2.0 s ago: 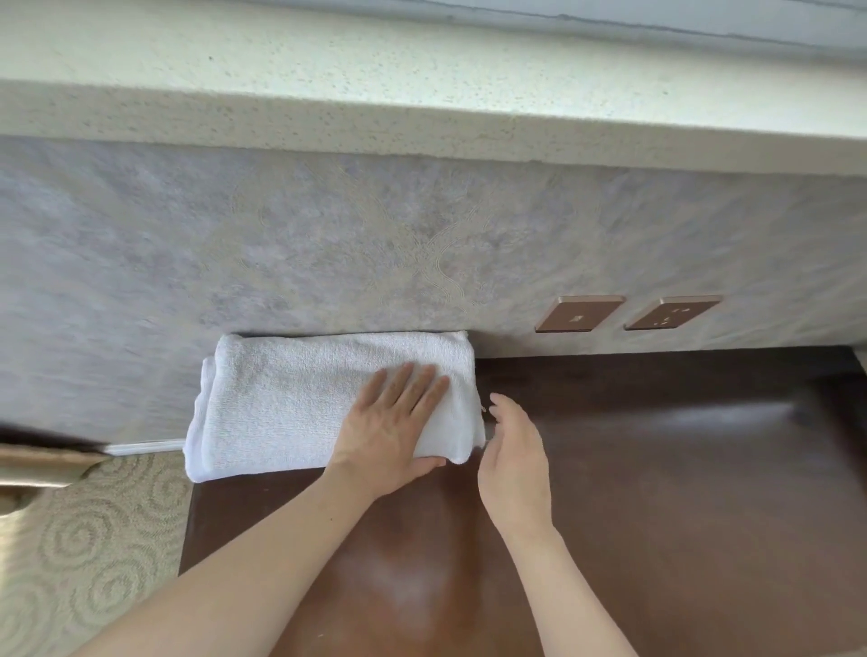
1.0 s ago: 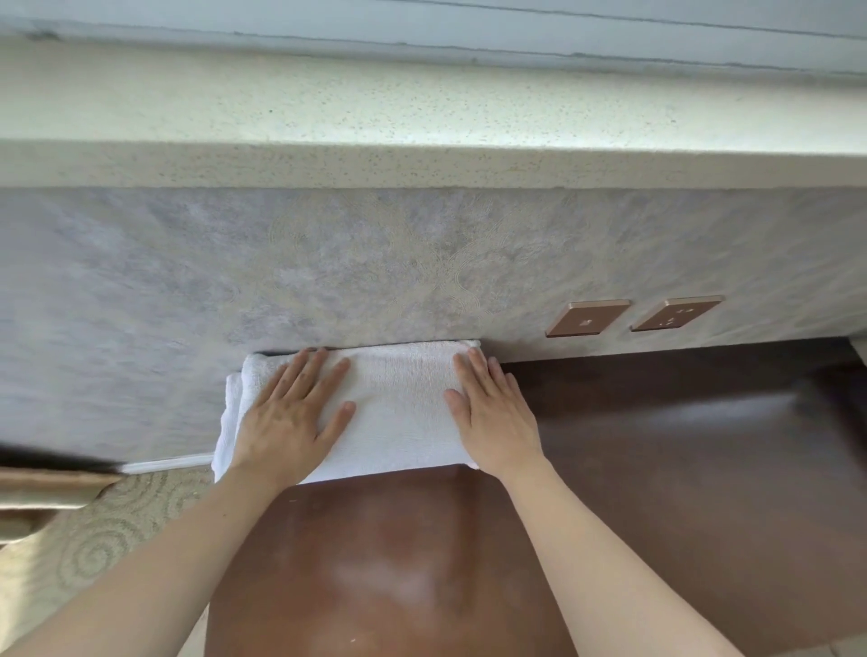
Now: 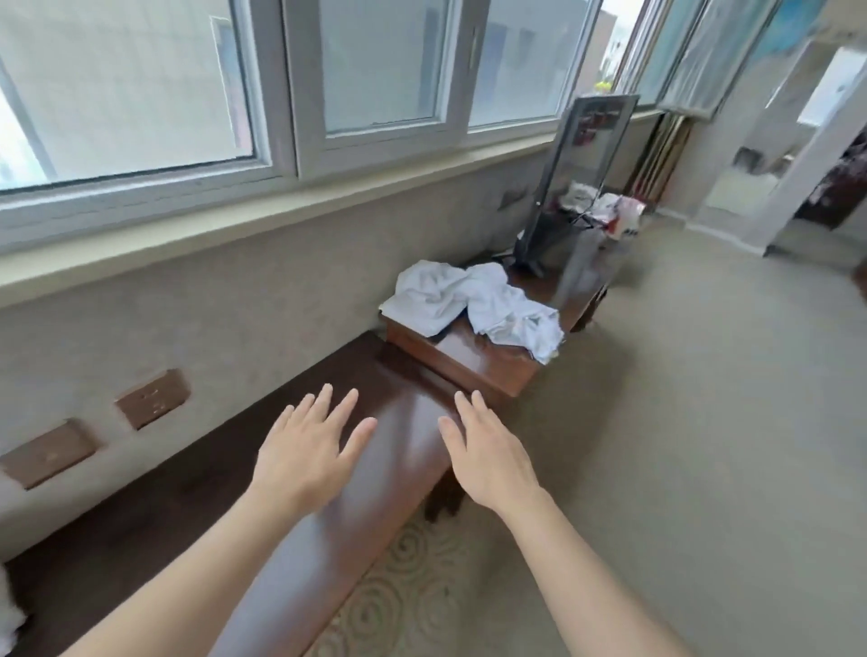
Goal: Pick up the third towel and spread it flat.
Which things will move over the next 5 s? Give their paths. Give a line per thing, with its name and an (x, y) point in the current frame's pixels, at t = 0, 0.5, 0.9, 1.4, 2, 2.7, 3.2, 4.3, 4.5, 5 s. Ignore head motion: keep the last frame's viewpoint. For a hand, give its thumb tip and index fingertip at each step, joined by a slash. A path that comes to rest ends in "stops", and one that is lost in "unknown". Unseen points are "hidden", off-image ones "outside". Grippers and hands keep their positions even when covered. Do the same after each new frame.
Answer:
white towel with frayed edge: (512, 312) (512, 312) (512, 312) (512, 312) (508, 312) (507, 285) (469, 293) (259, 474) (261, 476) (247, 492)
left hand: (370, 421)/(354, 381) (512, 335)/(488, 317) (505, 292)/(490, 289) (513, 284)/(492, 283) (501, 319)/(486, 317) (499, 289)/(512, 270) (459, 320)/(474, 291) (249, 528)/(205, 515) (260, 510)/(229, 501) (295, 452)/(282, 442)
right hand: (443, 417)/(460, 387) (554, 343)/(566, 321) (532, 310)/(546, 299) (503, 291)/(508, 286) (498, 303)/(502, 305) (525, 284)/(523, 285) (496, 288)/(491, 286) (301, 444)/(291, 443) (305, 438)/(297, 435) (315, 430)/(329, 427)

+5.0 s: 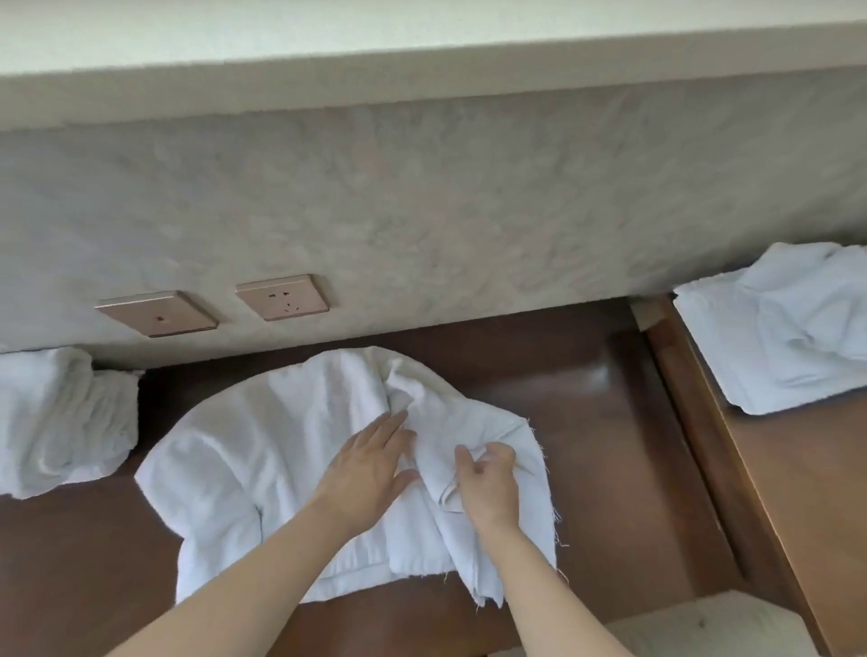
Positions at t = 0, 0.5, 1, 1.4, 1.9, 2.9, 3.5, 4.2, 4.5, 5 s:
white towel with frayed edge: (345, 467) (355, 449) (387, 450) (400, 429) (414, 446) (416, 456) (400, 465) (419, 481) stops
left hand: (416, 469)/(413, 432) (471, 423)/(470, 379) (509, 378)/(495, 338) (535, 380)/(519, 340) (560, 378)/(560, 345) (569, 473)/(565, 422) (524, 456)/(518, 411) (338, 473)/(327, 431) (300, 504)/(294, 460) (165, 464)/(179, 429)
right hand: (460, 446)/(481, 444) (544, 382)/(544, 361) (554, 394)/(564, 378) (551, 468)/(560, 479) (629, 474)/(641, 474) (648, 531)/(657, 525) (620, 530)/(641, 488) (496, 464)/(508, 428) (350, 470)/(371, 423) (196, 512)/(223, 455)

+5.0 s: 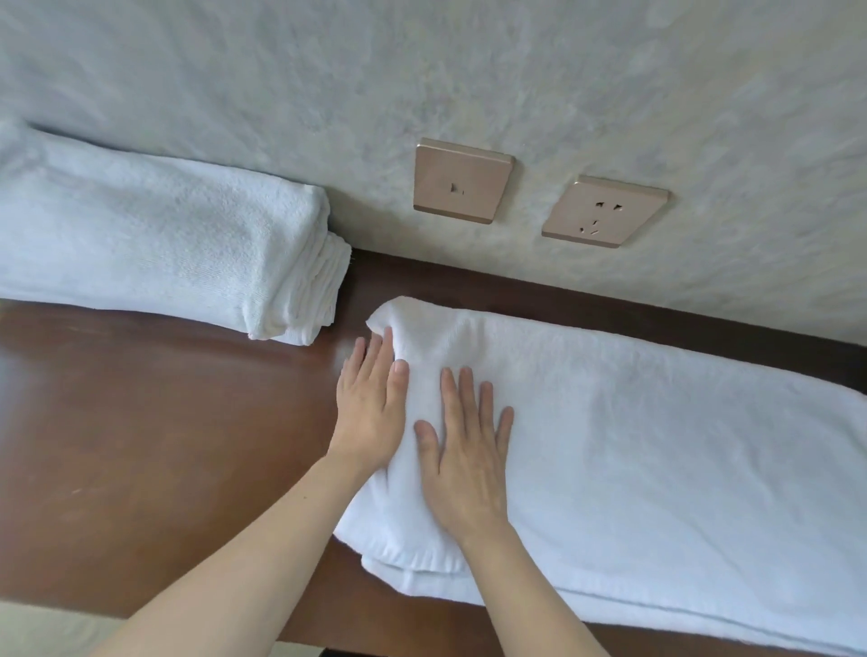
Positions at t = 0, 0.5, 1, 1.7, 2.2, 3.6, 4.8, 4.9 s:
white towel with frayed edge: (616, 474) (615, 469) (601, 477) (599, 467) (594, 499) (589, 581) (586, 559) (586, 559)
left hand: (397, 357)/(391, 323) (442, 336)/(426, 333) (401, 323)/(386, 338) (373, 491)/(363, 441) (337, 490)/(311, 502) (294, 597)/(278, 617) (363, 595)/(376, 553) (417, 584)/(423, 535)
right hand: (431, 423)/(454, 369) (437, 390)/(469, 348) (400, 390)/(433, 343) (404, 419)/(424, 372) (413, 498)/(440, 442) (473, 592)/(441, 545) (437, 628)/(448, 548) (461, 598)/(484, 531)

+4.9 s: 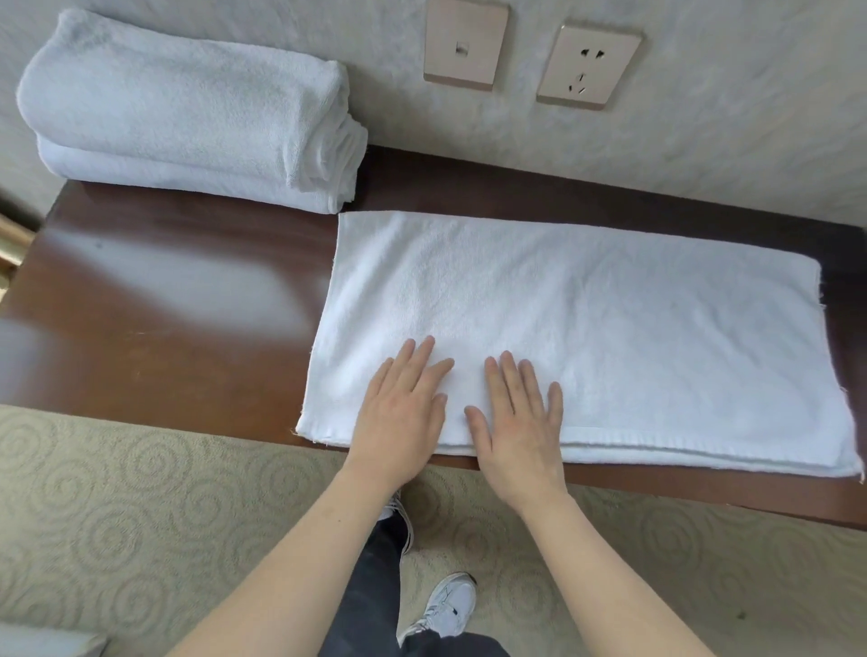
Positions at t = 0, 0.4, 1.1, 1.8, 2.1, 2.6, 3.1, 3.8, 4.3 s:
white towel with frayed edge: (576, 339) (576, 339) (582, 353) (553, 346) (573, 338) stops
left hand: (435, 395)/(438, 364) (496, 397)/(490, 358) (574, 437)/(556, 427) (614, 430)/(595, 425) (657, 414)/(666, 370) (774, 345)/(771, 306) (821, 316)/(823, 273) (769, 309)/(764, 263) (707, 297)/(694, 248)
right hand: (474, 404)/(491, 362) (544, 436)/(570, 386) (645, 449)/(638, 425) (669, 469)/(672, 415) (747, 476)/(751, 407) (833, 469)/(807, 422) (846, 439)/(822, 409) (775, 379)/(800, 345) (716, 290)/(727, 256)

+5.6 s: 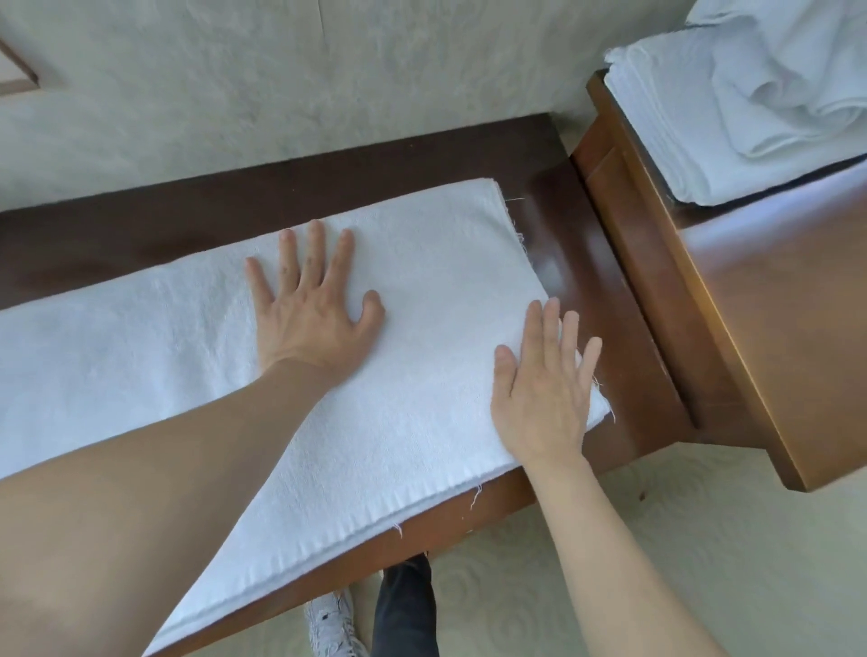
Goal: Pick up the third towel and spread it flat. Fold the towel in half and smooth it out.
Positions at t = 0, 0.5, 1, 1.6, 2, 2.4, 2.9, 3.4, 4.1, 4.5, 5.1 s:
left hand: (367, 287)/(340, 226) (368, 289)/(339, 228) (325, 320)/(321, 272) outside outside outside outside outside (84, 557)/(53, 484) (326, 424)/(299, 355) (478, 231)/(473, 198)
right hand: (508, 343)/(538, 302) (459, 352)/(503, 300) (366, 358)/(397, 301) (368, 360)/(398, 306) (357, 364)/(396, 308) outside outside outside (116, 507)/(134, 429) (375, 401)/(397, 337) (540, 335)/(560, 338)

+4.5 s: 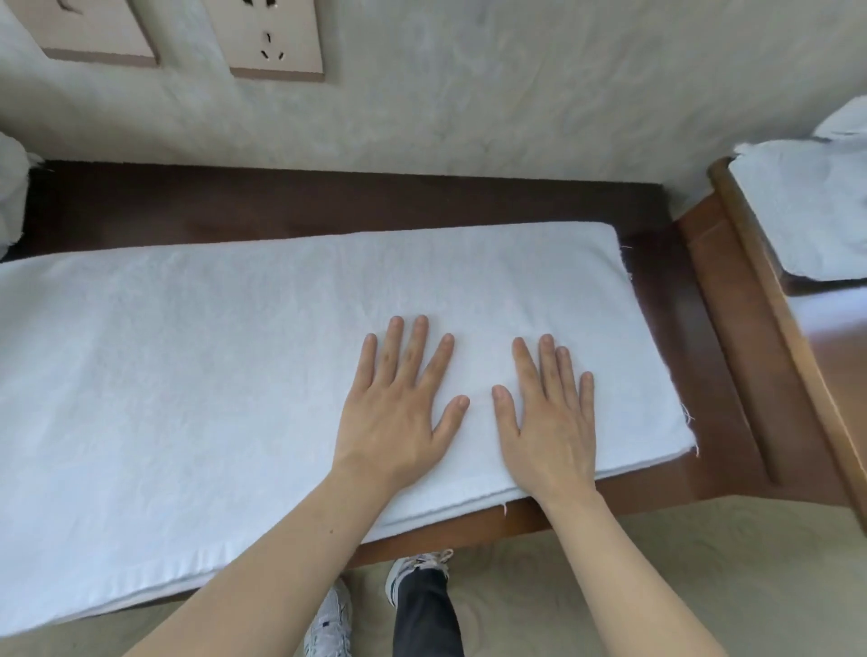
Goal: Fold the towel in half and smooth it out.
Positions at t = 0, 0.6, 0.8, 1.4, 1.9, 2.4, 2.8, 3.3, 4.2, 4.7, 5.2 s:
white towel with frayed edge: (318, 386) (318, 386) (393, 329) (359, 361) (295, 390) (205, 410) (170, 404) (179, 403) (187, 401) stops
left hand: (460, 395)/(442, 332) (598, 265)/(595, 238) (626, 238)/(585, 208) (538, 212)/(523, 186) (206, 226)/(202, 202) outside outside (6, 291)/outside outside outside (54, 347)/(46, 296)
right hand: (502, 386)/(525, 337) (645, 363)/(652, 373) (655, 346)/(657, 375) (605, 310)/(557, 341) (187, 418)/(254, 430) outside outside (43, 417)/(75, 430) (37, 404)/(108, 395) (71, 346)/(73, 284) (186, 354)/(213, 298)

